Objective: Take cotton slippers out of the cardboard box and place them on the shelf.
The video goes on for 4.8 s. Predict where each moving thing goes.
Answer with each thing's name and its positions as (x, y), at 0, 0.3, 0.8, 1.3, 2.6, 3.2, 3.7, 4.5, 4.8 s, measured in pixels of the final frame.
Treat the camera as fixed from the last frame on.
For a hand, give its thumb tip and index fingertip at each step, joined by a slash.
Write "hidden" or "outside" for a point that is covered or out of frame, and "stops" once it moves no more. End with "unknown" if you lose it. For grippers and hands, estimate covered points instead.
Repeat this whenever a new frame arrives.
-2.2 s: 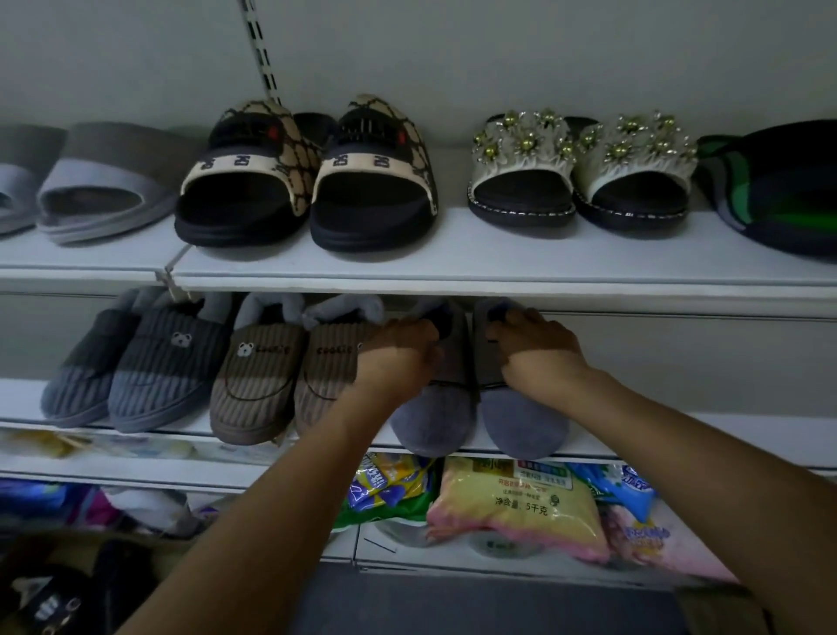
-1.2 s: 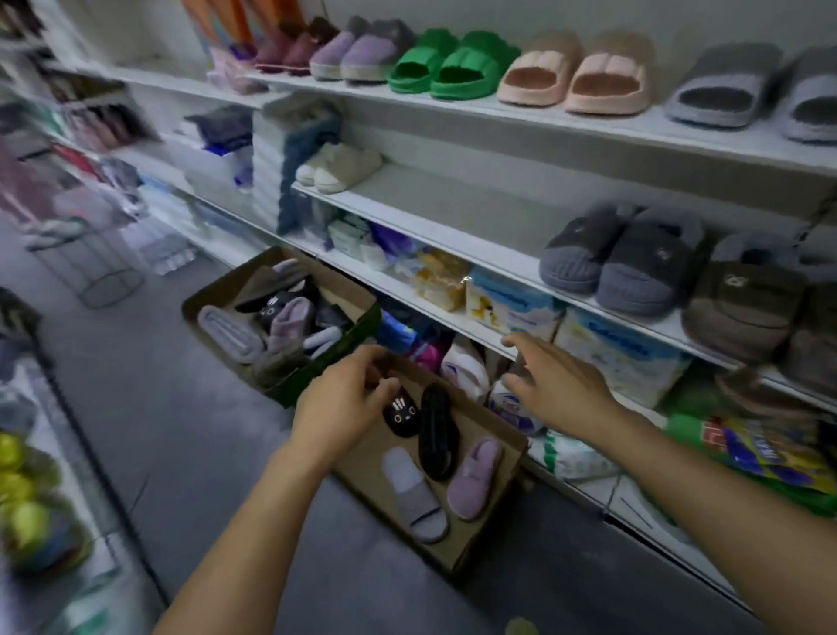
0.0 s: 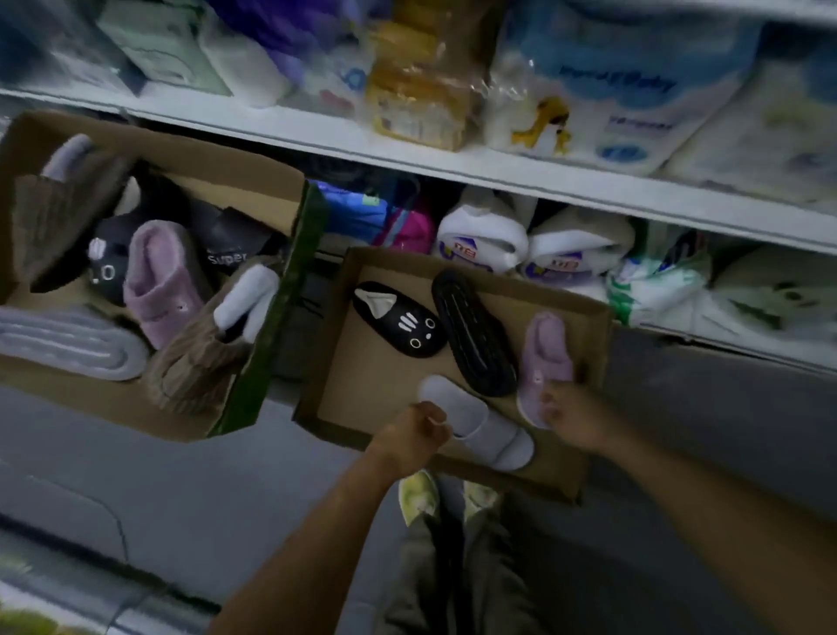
light grey slide sandal: (479, 424) (479, 424) (480, 429) (452, 399) outside outside outside (4, 248) outside
light grey slide sandal: (68, 343) (68, 343) (68, 343) (68, 343) (68, 343) (64, 346) (5, 344) (103, 281) hidden
left hand: (443, 428)/(442, 425) (477, 441)/(471, 430) (480, 426)/(477, 424) (443, 386)/(450, 386) outside outside outside outside unknown
right hand: (541, 411)/(538, 416) (541, 451)/(544, 453) (542, 454)/(539, 455) (547, 390)/(546, 403) (41, 311)/(52, 307) (67, 317)/(58, 318) outside (63, 192)/(49, 244) unknown

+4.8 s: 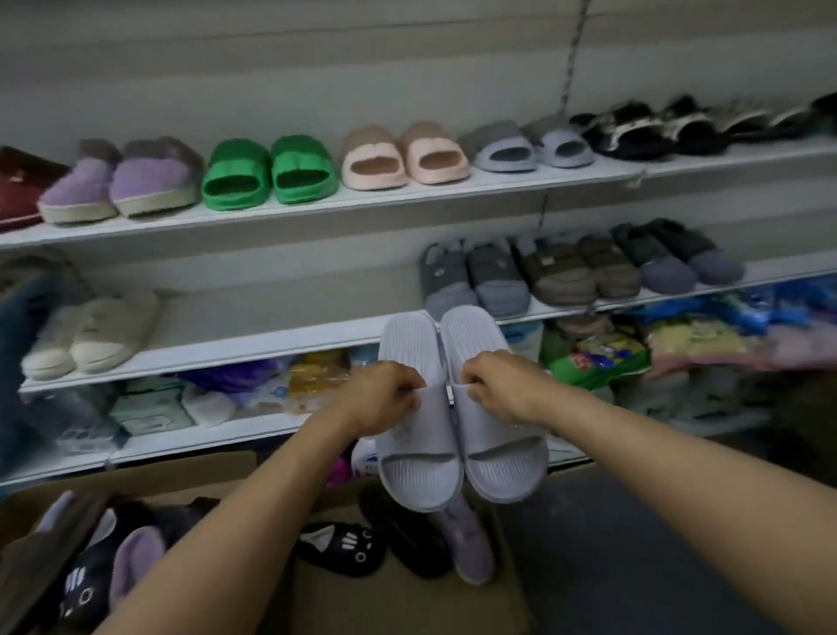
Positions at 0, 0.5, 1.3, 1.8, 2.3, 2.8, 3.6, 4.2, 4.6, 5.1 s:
light grey slide sandal: (421, 416) (688, 372) outside outside outside outside outside outside outside hidden
light grey slide sandal: (492, 408) (724, 398) outside outside outside outside outside outside outside hidden
left hand: (416, 397)/(423, 397) (637, 358)/(646, 364) (827, 255)/outside outside outside outside outside outside outside outside
right hand: (476, 386)/(484, 398) (703, 362)/(700, 365) outside outside outside outside outside outside outside outside

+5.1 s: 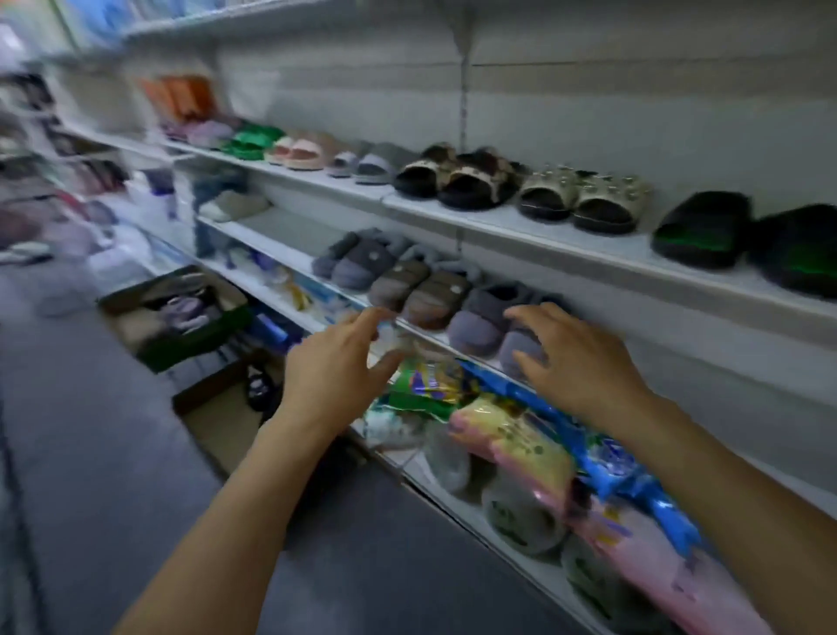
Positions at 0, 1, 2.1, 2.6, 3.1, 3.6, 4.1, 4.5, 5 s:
black Super slide sandal: hidden (210, 313) (210, 313) (215, 311) (209, 311) (210, 289) (217, 312) (228, 371) (242, 389)
left hand: (405, 349)/(393, 311) (126, 309)/(127, 303) (162, 291)/(169, 294) (207, 309)/(209, 309) (203, 305)/(203, 306) (200, 286)/(204, 286) (208, 307)/(212, 309) (229, 366)/(231, 368) (234, 390)/(237, 391)
right hand: (511, 347)/(502, 305) (187, 302)/(191, 297) (191, 305)/(197, 307) (236, 328)/(241, 331) (237, 335)/(241, 340) (220, 322)/(222, 325) (245, 343)/(246, 345) (274, 388)/(277, 392) (287, 405)/(293, 400)

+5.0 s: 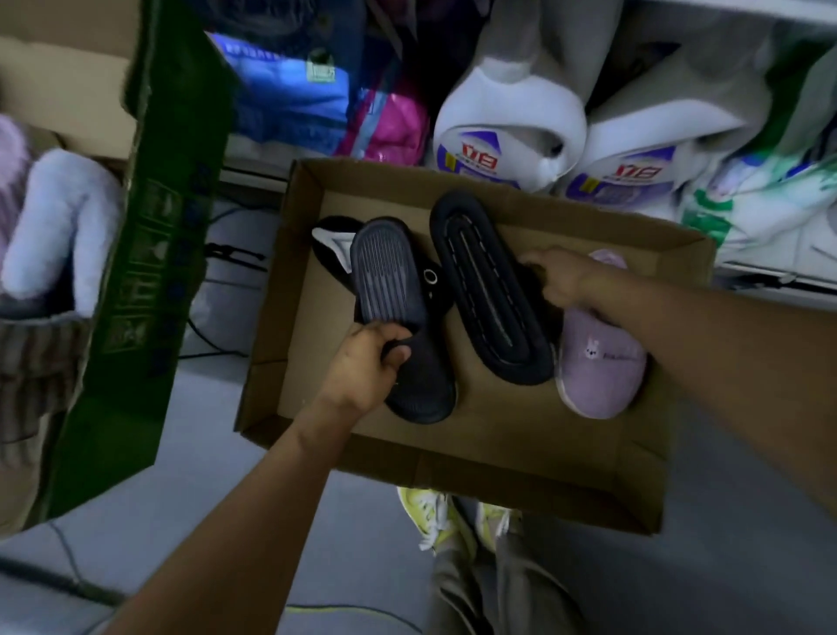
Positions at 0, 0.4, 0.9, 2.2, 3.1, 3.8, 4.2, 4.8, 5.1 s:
black Super slide sandal: (403, 321) (402, 333) (417, 355) (535, 297) hidden hidden hidden hidden hidden
black Super slide sandal: (492, 288) (481, 329) (526, 365) outside hidden hidden hidden hidden hidden
left hand: (404, 345)/(409, 338) (402, 358)/(409, 346) (428, 371)/(434, 363) unknown
right hand: (545, 292)/(523, 264) (487, 343)/(506, 346) (501, 339)/(501, 319) unknown

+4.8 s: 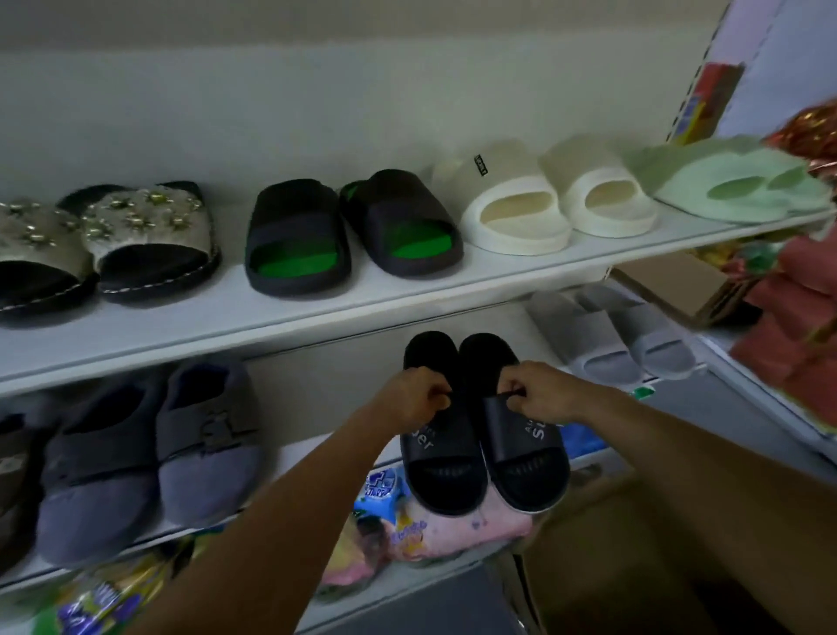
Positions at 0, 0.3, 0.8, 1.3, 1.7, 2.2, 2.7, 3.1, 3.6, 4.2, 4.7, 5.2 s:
black Super slide sandal: (441, 424) (445, 422) (470, 383) (477, 378) (478, 376) (474, 376) (474, 376) hidden hidden hidden hidden hidden
black Super slide sandal: (513, 424) (512, 419) (525, 366) (524, 367) (525, 364) (514, 351) (514, 351) hidden hidden hidden hidden hidden
left hand: (443, 400)/(448, 393) (455, 456)/(454, 376) (478, 403)/(473, 342) (488, 397)/(483, 338) (488, 395)/(482, 338) (462, 379)/(445, 348) outside unknown
right hand: (510, 405)/(502, 400) (528, 450)/(492, 376) (546, 388)/(517, 331) (551, 377)/(521, 328) (549, 375)/(521, 324) (515, 371)/(497, 338) outside/(115, 582) outside outside outside outside outside

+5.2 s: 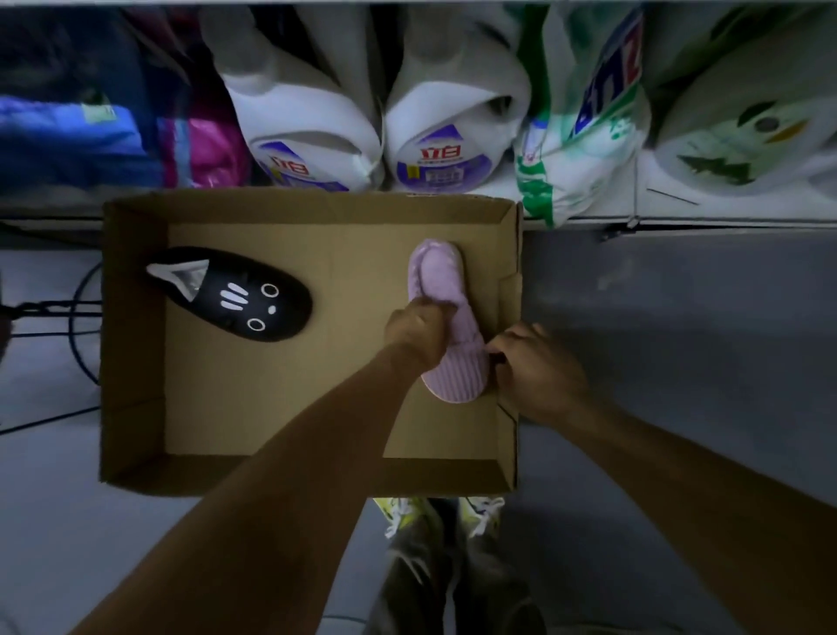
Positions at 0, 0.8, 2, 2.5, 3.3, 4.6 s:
pink cotton slipper: (449, 322) (106, 482) outside outside outside hidden
left hand: (447, 328)/(449, 305) outside outside outside unknown
right hand: (491, 364)/(486, 352) (281, 352)/(241, 294) outside outside unknown

